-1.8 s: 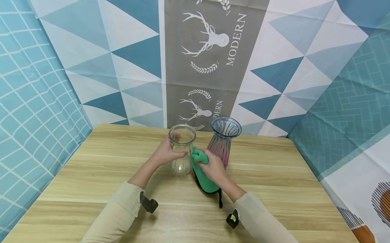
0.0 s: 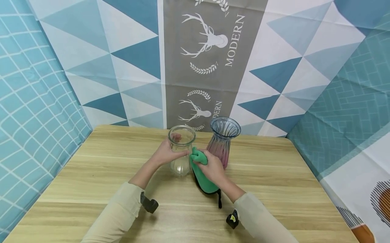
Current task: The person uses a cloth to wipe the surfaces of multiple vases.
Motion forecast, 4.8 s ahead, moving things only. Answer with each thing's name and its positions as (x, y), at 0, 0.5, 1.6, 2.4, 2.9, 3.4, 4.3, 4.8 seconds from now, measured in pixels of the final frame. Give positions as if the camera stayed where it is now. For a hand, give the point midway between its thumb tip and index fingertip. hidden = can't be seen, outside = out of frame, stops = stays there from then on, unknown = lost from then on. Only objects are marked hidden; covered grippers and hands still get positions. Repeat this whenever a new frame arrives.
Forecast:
right hand: (192, 157) (193, 152) (192, 157) (194, 149) (191, 151) stops

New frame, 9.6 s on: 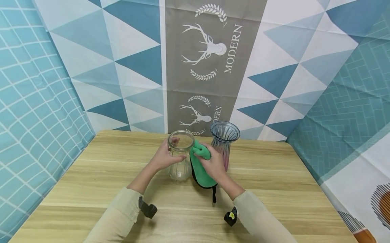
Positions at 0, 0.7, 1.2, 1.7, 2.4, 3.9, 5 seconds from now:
green cleaning cloth with black trim: (200, 167) (200, 170) (202, 176) (202, 175) (200, 173) (201, 174) (200, 168)
right hand: (193, 150) (190, 153) (191, 161) (191, 159) (189, 157) (190, 159) (191, 152)

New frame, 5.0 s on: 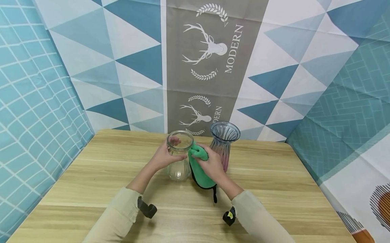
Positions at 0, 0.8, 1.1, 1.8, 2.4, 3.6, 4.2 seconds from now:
right hand: (191, 151) (191, 159) (192, 158) (191, 152) (191, 158) (192, 151) (191, 157)

